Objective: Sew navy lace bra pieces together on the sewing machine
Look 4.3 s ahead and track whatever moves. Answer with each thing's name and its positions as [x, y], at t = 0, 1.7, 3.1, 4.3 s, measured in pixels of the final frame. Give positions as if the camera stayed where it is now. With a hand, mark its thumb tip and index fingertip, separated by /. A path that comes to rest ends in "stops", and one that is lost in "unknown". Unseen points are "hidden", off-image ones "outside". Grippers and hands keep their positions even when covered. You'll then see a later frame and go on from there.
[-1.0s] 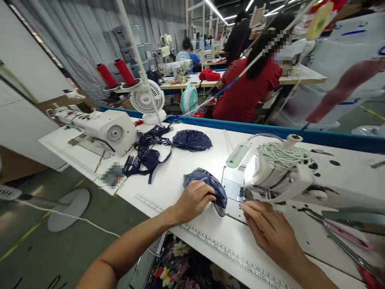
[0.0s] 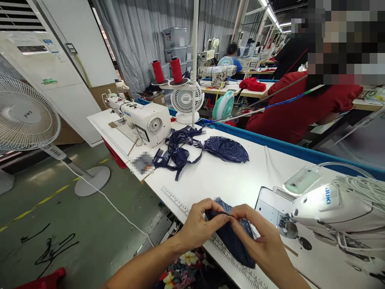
navy lace bra cup with lining: [233, 233] [213, 219] [250, 260] [264, 283]
left hand: [226, 214]/[225, 216] [207, 205]/[209, 210] [252, 235]/[254, 241] [269, 253]/[264, 258]
right hand: [232, 218]/[231, 222] [246, 222]/[240, 215] [280, 249]/[272, 250] [273, 259]/[265, 255]

